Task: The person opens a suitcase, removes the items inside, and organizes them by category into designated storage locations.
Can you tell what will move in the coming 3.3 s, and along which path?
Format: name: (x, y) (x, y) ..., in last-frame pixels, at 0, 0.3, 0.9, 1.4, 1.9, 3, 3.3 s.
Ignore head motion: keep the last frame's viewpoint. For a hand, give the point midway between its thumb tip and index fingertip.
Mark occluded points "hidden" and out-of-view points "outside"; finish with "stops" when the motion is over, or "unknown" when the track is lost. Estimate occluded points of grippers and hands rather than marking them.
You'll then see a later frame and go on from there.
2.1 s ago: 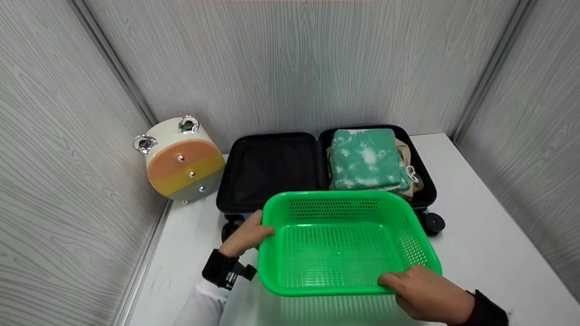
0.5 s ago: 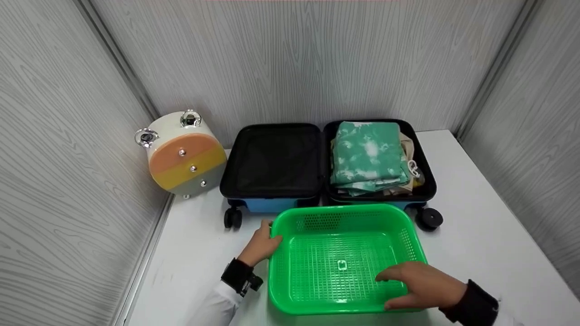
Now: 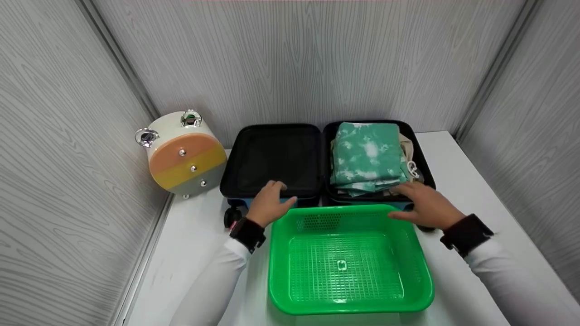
green and white tie-dye garment: (368, 157) (368, 157) (368, 157) (365, 156) (362, 156) (360, 155) (358, 142)
left hand: (288, 190) (302, 180) (305, 188) stops
right hand: (385, 198) (393, 156) (386, 158) (382, 153) (373, 151) (374, 148) (368, 132)

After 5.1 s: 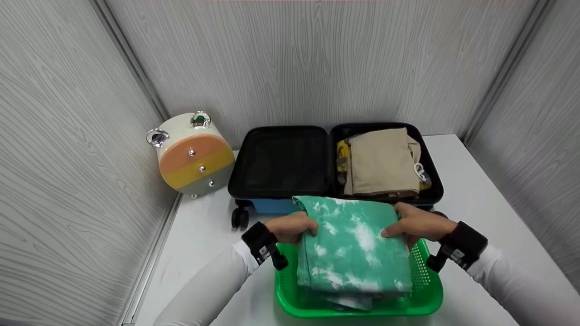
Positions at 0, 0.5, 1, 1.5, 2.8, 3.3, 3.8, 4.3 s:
folded beige shorts: (382, 163) (382, 163) (382, 163) (382, 163) (382, 160) (378, 158) (368, 153) (364, 158)
left hand: (317, 229) (314, 238) (311, 232) (323, 231) (353, 174) (348, 176) (329, 156) (325, 143)
right hand: (380, 221) (376, 227) (374, 233) (375, 237) (401, 166) (390, 159) (381, 135) (380, 133)

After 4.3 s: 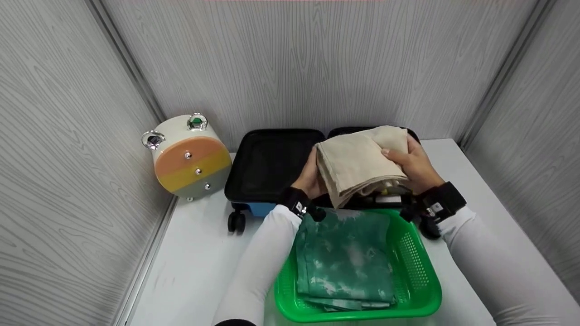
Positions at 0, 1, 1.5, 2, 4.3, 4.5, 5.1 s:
folded beige shorts: (362, 163) (360, 223) (364, 258) (357, 262) stops
gray and yellow camouflage shorts: (382, 192) (382, 192) (382, 192) (382, 192) (373, 161) (372, 161) (370, 157)
left hand: (323, 147) (309, 187) (315, 232) (303, 236) unknown
right hand: (378, 138) (384, 212) (377, 239) (366, 235) (392, 179) (392, 179) (394, 169)

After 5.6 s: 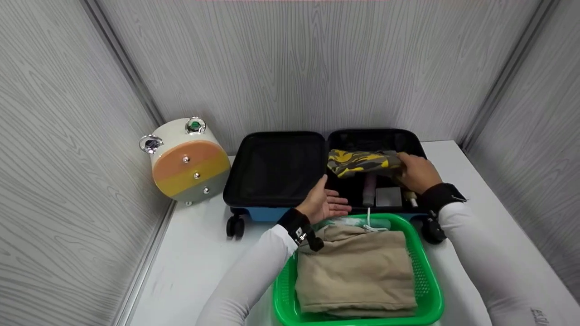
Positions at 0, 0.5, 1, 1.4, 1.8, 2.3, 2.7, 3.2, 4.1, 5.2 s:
gray and yellow camouflage shorts: (366, 163) (368, 182) (361, 199) (361, 201) (366, 209) (359, 227) (355, 248) (352, 258) (350, 260) (348, 260)
left hand: (329, 180) (325, 169) (338, 188) (338, 189) (349, 189) (337, 205) (312, 205) (309, 210) (318, 267) (277, 232)
right hand: (393, 160) (397, 168) (378, 205) (359, 245) (390, 165) (383, 204) (376, 218) (376, 225) (359, 267) (400, 229)

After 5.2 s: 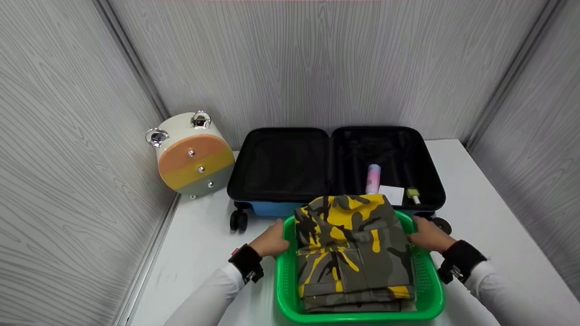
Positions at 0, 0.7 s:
right hand: (402, 225) (399, 240)

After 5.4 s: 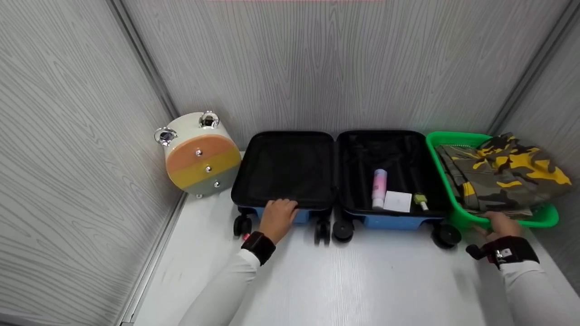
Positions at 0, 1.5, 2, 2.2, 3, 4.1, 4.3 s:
round multicolored drawer organizer: (200, 158) (200, 158) (200, 158) (200, 158) (186, 128) (186, 133) (184, 134)

